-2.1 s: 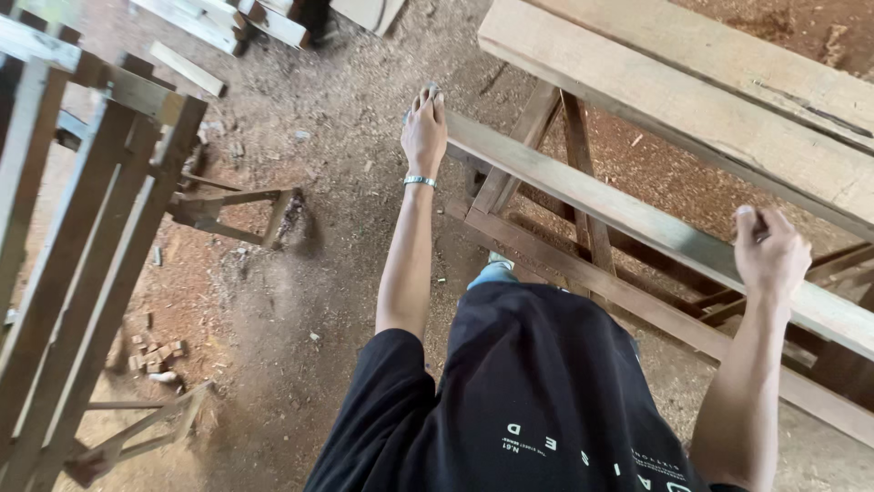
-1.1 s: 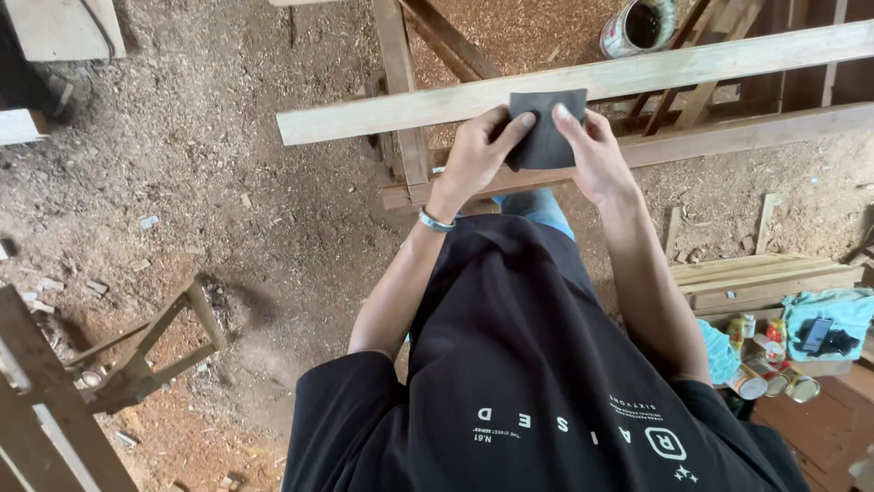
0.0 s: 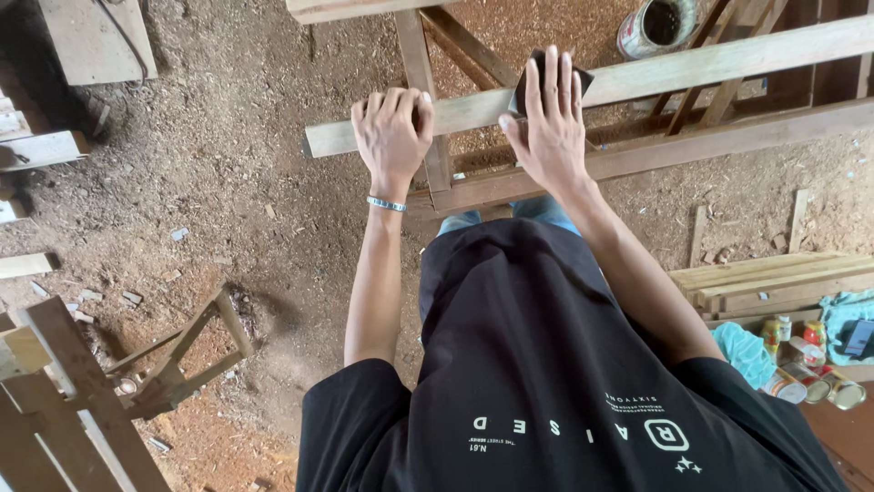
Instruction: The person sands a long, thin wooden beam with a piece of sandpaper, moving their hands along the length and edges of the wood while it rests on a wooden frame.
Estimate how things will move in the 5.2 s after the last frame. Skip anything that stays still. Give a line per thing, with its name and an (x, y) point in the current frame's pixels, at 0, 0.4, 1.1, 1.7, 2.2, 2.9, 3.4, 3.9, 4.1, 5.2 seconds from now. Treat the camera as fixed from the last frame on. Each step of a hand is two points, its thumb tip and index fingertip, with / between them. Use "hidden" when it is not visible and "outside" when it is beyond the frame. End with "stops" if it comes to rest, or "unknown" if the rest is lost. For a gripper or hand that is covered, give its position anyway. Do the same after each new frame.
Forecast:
dark sandpaper piece: (550, 85) (532, 99) (541, 116) (539, 101) (496, 112) (482, 110) (490, 114) (504, 123) (501, 142) (517, 127)
long thin wooden beam: (635, 78) (626, 92) (656, 85) (652, 89) (655, 93) (685, 92) (683, 93) (690, 103) (694, 95) (687, 91)
left hand: (422, 97)/(416, 102) (441, 129)/(415, 108) (454, 154)/(409, 118) (450, 155)/(406, 122) (454, 160)/(408, 124) (430, 131)/(406, 120) (449, 162)/(402, 134) (444, 157)/(407, 134) (443, 162)/(403, 137) (456, 160)/(409, 124)
right hand: (505, 114)/(536, 60) (494, 125)/(514, 71) (533, 150)/(528, 112) (509, 122)/(521, 75) (470, 141)/(475, 93) (446, 133)/(461, 82) (453, 128)/(472, 79) (463, 141)/(480, 89) (469, 175)/(470, 124) (489, 160)/(491, 111)

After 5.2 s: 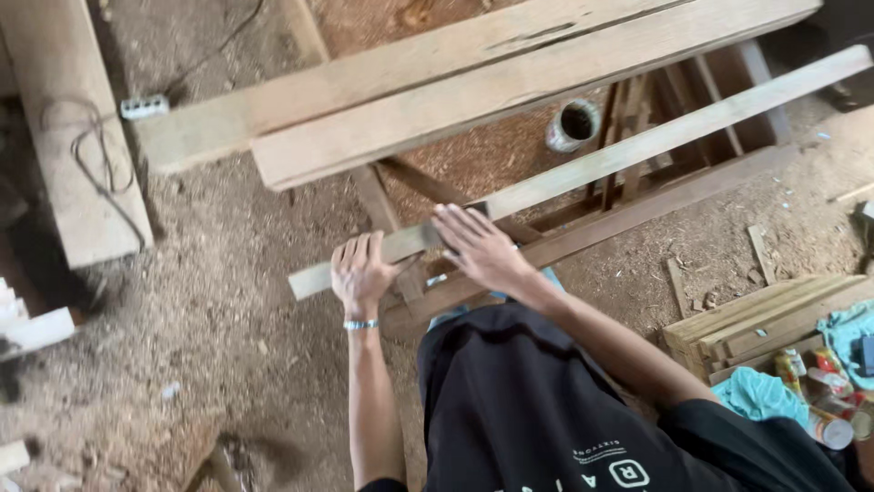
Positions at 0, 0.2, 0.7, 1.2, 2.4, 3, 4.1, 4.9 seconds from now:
dark sandpaper piece: (462, 224) (497, 209) (480, 213) (478, 218) (491, 218) (486, 218) (498, 224) (501, 212)
right hand: (447, 254)/(438, 217) (472, 227)/(468, 190) (456, 235)/(452, 198) (457, 243)/(449, 210) (466, 237)/(465, 200) (463, 242)/(458, 204) (471, 245)/(472, 207) (471, 224)/(476, 187)

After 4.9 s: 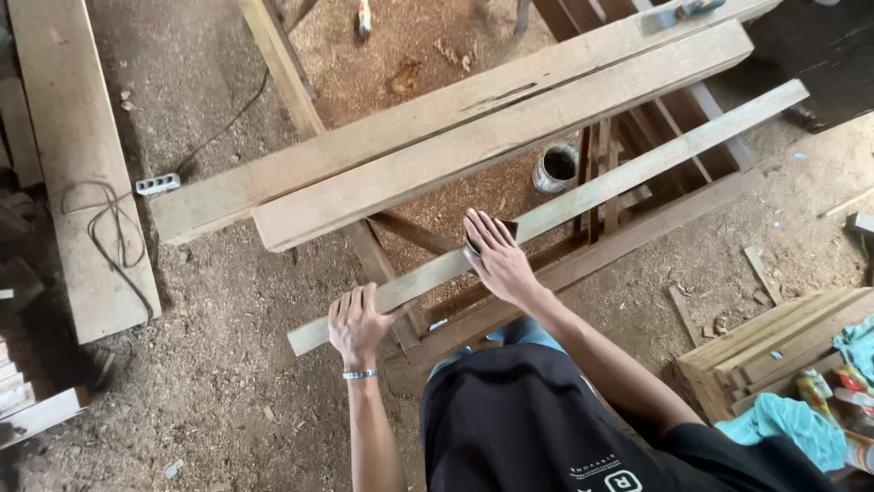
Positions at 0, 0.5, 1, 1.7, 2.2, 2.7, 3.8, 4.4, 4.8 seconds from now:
dark sandpaper piece: (493, 236) (481, 253) (425, 267) (439, 274) (461, 255) (484, 238) (498, 249) (491, 255) (456, 257)
right hand: (465, 249)/(468, 214) (460, 277)/(454, 242) (403, 293)/(399, 254) (420, 302)/(414, 265) (434, 271)/(438, 237) (456, 254)/(461, 221) (473, 268)/(474, 233) (463, 271)/(467, 235) (431, 277)/(434, 241)

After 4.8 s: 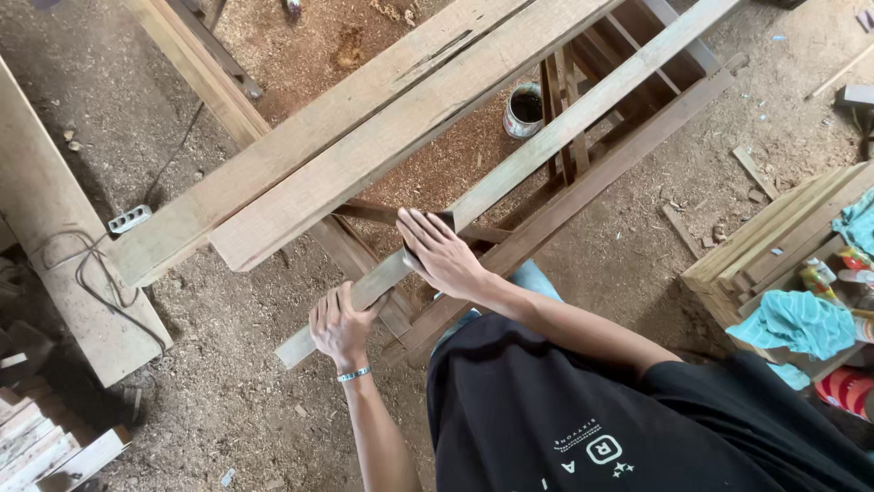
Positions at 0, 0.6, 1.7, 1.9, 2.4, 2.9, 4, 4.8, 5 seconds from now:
dark sandpaper piece: (429, 234) (416, 243) (423, 236) (397, 250) (413, 246) (415, 255) (412, 249) (454, 219) (446, 215)
right hand: (408, 259)/(403, 223) (395, 270)/(390, 233) (405, 265)/(394, 229) (375, 274)/(368, 235) (389, 276)/(382, 236) (404, 289)/(386, 253) (397, 283)/(382, 246) (435, 244)/(427, 208) (422, 233)/(420, 196)

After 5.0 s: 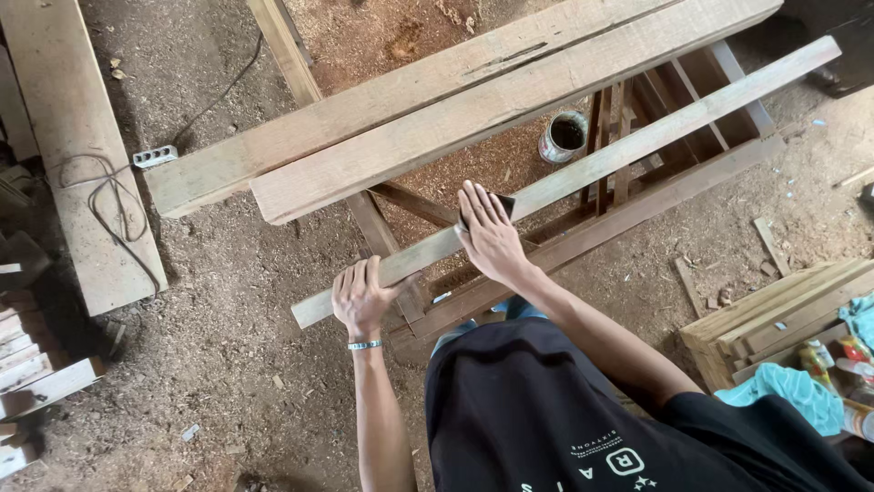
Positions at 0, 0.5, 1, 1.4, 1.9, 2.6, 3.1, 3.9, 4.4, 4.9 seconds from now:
dark sandpaper piece: (486, 212) (501, 212) (505, 223) (477, 222) (517, 193) (501, 199) (531, 190) (511, 205) (491, 208) (496, 191)
long thin wooden beam: (571, 178) (573, 178) (572, 180) (574, 178) (572, 173) (577, 178) (582, 172) (585, 165) (578, 162) (579, 161)
left hand: (419, 276)/(375, 263) (416, 279)/(372, 265) (417, 280)/(374, 270) (415, 280)/(373, 267) (415, 279)/(372, 266) (370, 243)/(371, 250) (446, 202)/(440, 216) (442, 188)/(440, 211) (431, 190)/(432, 218) (427, 184)/(428, 215)
right hand: (459, 225)/(464, 189) (476, 228)/(478, 193) (478, 238)/(479, 201) (451, 244)/(453, 207) (490, 205)/(496, 169) (472, 210)/(475, 175) (506, 205)/(505, 170) (498, 233)/(484, 202) (480, 238)/(466, 202) (479, 214)/(470, 180)

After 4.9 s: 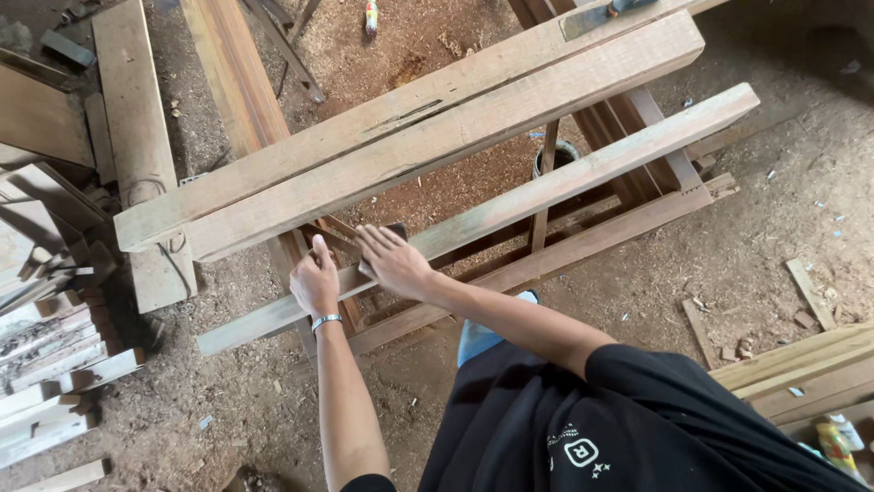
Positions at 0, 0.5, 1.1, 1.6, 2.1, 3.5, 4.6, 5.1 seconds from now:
dark sandpaper piece: (384, 246) (390, 251) (384, 248) (383, 259) (389, 252) (356, 272) (370, 275) (371, 272)
long thin wooden beam: (489, 216) (487, 220) (487, 220) (485, 223) (478, 224) (456, 230) stops
left hand: (316, 238)/(330, 262) (318, 239)/(331, 262) (316, 237)/(329, 258) (314, 238)/(327, 259) (320, 241)/(331, 268) (314, 277)/(320, 291) stops
right hand: (360, 267)/(359, 234) (364, 272)/(364, 236) (358, 270)/(358, 237) (370, 283)/(358, 252) (367, 274)/(364, 240) (335, 292)/(334, 257) (350, 292)/(348, 256) (349, 290)/(350, 254)

